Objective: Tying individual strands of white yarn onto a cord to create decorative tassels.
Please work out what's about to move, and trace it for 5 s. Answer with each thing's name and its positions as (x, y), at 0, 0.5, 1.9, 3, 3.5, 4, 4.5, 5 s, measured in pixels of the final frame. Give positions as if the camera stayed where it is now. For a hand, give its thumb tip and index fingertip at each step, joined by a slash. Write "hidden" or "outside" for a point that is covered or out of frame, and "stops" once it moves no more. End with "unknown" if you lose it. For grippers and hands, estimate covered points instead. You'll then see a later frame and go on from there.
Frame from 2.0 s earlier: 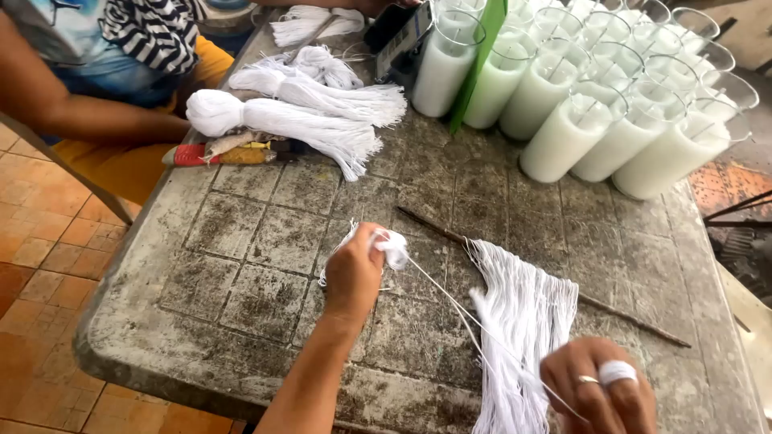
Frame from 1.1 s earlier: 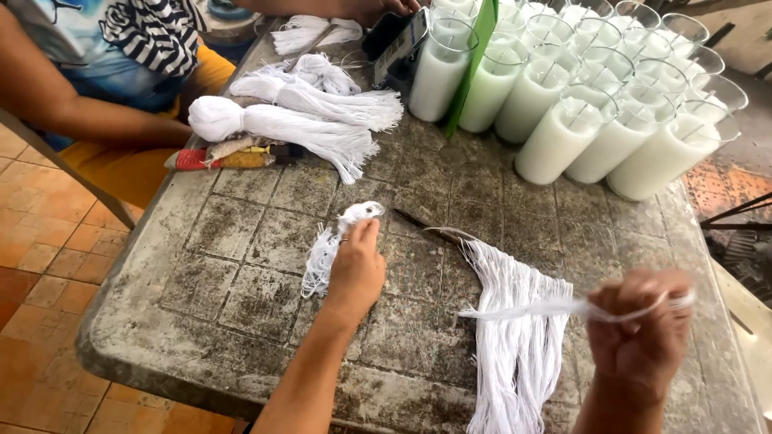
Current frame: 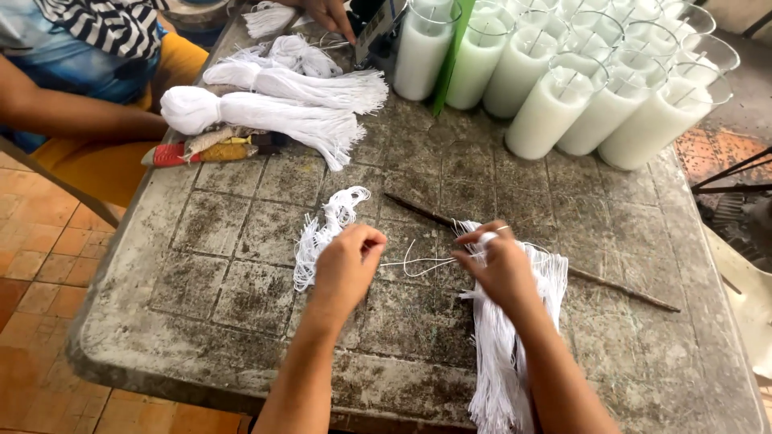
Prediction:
thin bunch of knotted white strands: (485, 259) (472, 262) (466, 268) (534, 275) (452, 255) (426, 264) (457, 271) (466, 261)
single white yarn strand: (416, 262) (413, 268) (422, 271) (436, 221) (415, 254) (376, 260) (399, 259) (415, 257)
left hand: (384, 252)/(386, 248) (374, 263)/(379, 259) (421, 273)/(411, 271) (341, 221)/(348, 220) (415, 256)/(415, 256) (393, 262)/(390, 262) (407, 275)/(421, 243) (415, 274)/(434, 269)
right hand: (454, 261)/(460, 252) (447, 271)/(455, 268) (423, 280)/(423, 271) (523, 224)/(531, 232) (413, 266)/(414, 259) (371, 274)/(372, 263) (430, 252)/(431, 250) (437, 247)/(437, 242)

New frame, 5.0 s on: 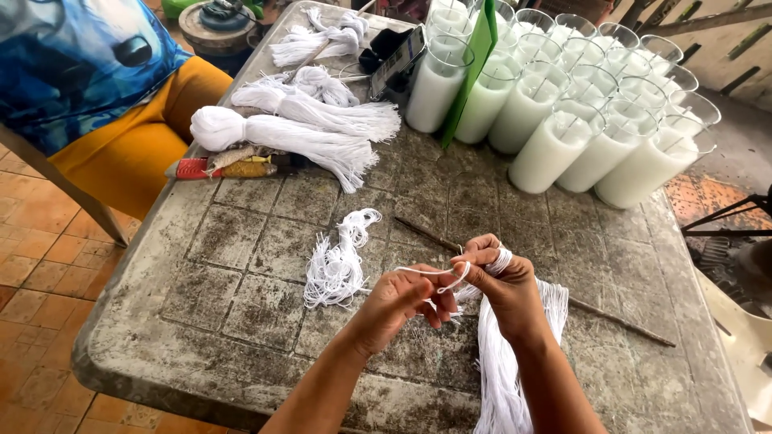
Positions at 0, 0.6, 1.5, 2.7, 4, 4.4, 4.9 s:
thin bunch of knotted white strands: (482, 280) (468, 294) (461, 303) (449, 325) (448, 312) (446, 304) (441, 307)
single white yarn strand: (434, 274) (413, 275) (443, 275) (440, 284) (432, 281) (429, 277) (436, 280)
left hand: (436, 289)/(452, 286) (427, 273)/(428, 265) (437, 272)/(434, 277) (442, 279)/(439, 267) (420, 264)/(418, 255) (430, 274)/(426, 261) (434, 270)/(426, 258)
right hand: (455, 265)/(454, 260) (450, 285)/(448, 280) (444, 281)/(447, 280) (448, 267)/(458, 286) (443, 267)/(440, 271) (426, 285)/(435, 285) (455, 272)/(453, 304)

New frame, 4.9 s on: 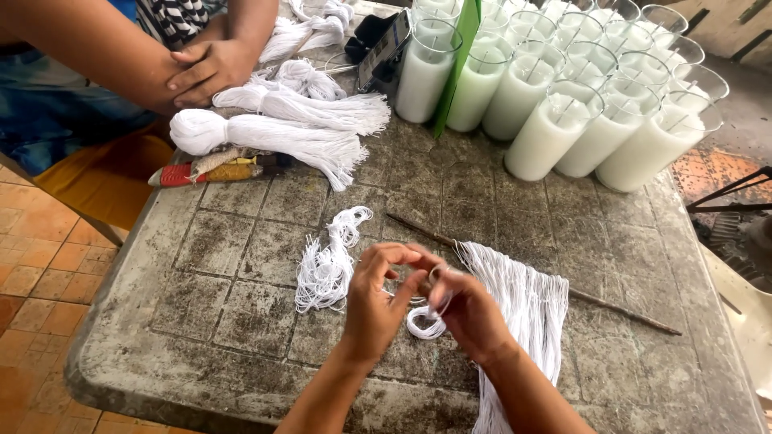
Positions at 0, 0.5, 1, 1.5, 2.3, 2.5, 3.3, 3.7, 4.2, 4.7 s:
small tangled bundle of white yarn: (328, 260) (328, 260) (328, 260) (348, 240) (362, 254) (370, 256) (300, 223) (359, 257) stops
thin bunch of knotted white strands: (428, 313) (453, 291) (481, 286) (480, 289) (489, 284) (469, 300) (477, 378) (470, 355) (471, 304) (462, 291)
single white yarn strand: (422, 285) (441, 274) hidden hidden hidden hidden hidden hidden hidden hidden
single white yarn strand: hidden hidden hidden hidden hidden (434, 255) (422, 378) (450, 300) (443, 277) (433, 269)
left hand: (421, 274)/(412, 262) (440, 281)/(431, 283) (449, 300)/(457, 311) (370, 221)/(363, 217) (391, 241)/(388, 239) (400, 244)/(399, 242) (289, 204)/(284, 197) (455, 287)/(467, 292) (434, 286)/(434, 299) (434, 262)/(441, 277)
right hand: (442, 275)/(440, 310) (492, 249)/(458, 221) (514, 245)/(491, 244) (501, 266)/(485, 275) (454, 271)/(457, 273) (439, 275)/(445, 259) (545, 414)/(532, 411) (465, 269)/(468, 269) (441, 282)/(440, 261) (431, 279)/(430, 284)

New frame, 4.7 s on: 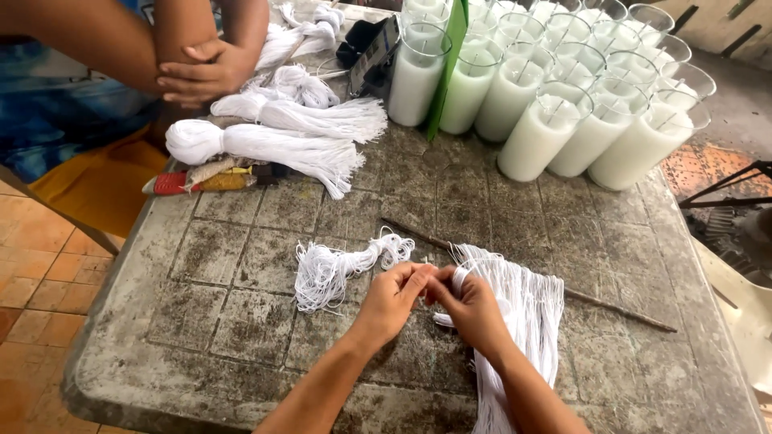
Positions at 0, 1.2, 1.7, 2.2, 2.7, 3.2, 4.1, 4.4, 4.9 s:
thin bunch of knotted white strands: (456, 295) (472, 296) (475, 297) (455, 294) (479, 301) (514, 312) (393, 296) (416, 301) (477, 287)
single white yarn strand: (427, 275) (448, 270) (449, 287) (430, 301) (448, 281) (435, 243) (366, 270) (363, 296) (450, 282)
left hand: (428, 268)/(435, 282) (444, 299)/(439, 302) (445, 302)/(428, 314) (429, 282)/(430, 285) (453, 300)/(464, 282) (356, 238)/(352, 242) (387, 271)/(392, 266) (384, 283)/(382, 274) (460, 303)/(442, 287)
right hand: (425, 285)/(425, 290) (456, 264)/(435, 256) (457, 266)/(440, 261) (424, 294)/(417, 308) (454, 280)/(452, 282) (516, 246)/(524, 242) (362, 282)/(363, 270) (400, 280)/(400, 272) (453, 271)/(458, 273)

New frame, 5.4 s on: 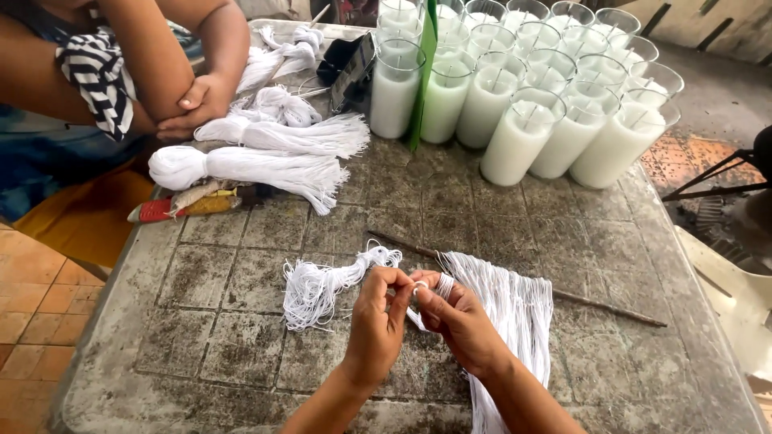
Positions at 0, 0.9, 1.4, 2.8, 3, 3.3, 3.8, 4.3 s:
left hand: (408, 286)/(407, 290) (396, 282)/(399, 284) (405, 290)/(406, 300) (416, 287)/(403, 294) (432, 299)/(425, 299) (433, 299)/(422, 298) (426, 301)/(418, 302) (436, 301)/(431, 260)
right hand: (421, 294)/(410, 287) (424, 285)/(422, 300) (408, 299)/(412, 268) (440, 270)/(428, 278) (457, 266)/(425, 254) (462, 264)/(429, 251) (459, 266)/(427, 256) (463, 274)/(426, 255)

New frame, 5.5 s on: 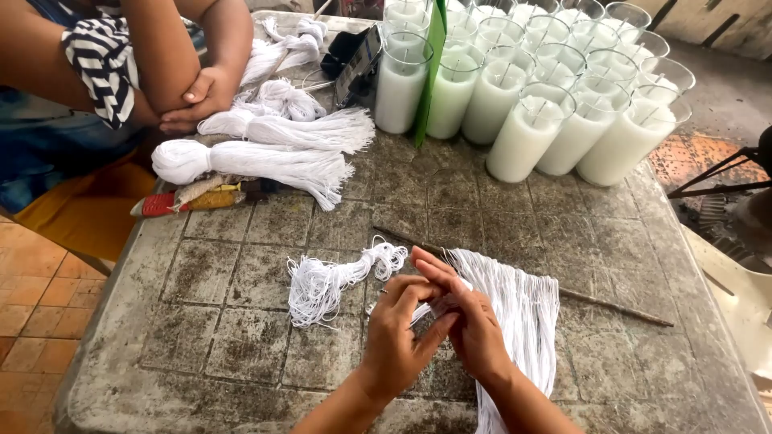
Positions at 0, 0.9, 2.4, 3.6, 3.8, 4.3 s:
small tangled bundle of white yarn: (335, 280) (335, 280) (335, 282) (367, 291) (369, 292) (345, 267)
thin bunch of knotted white strands: (422, 311) (417, 317) (439, 312) (433, 308) (435, 308) (473, 373)
left hand: (454, 312)/(443, 294) (436, 319)/(422, 323) (381, 267)/(373, 253) (398, 281)/(399, 274) (400, 284)/(401, 277) (341, 252)/(336, 245)
right hand: (453, 285)/(425, 266) (445, 284)/(408, 276) (473, 260)/(472, 288) (420, 290)/(422, 284) (423, 289)/(426, 288) (545, 373)/(567, 414)

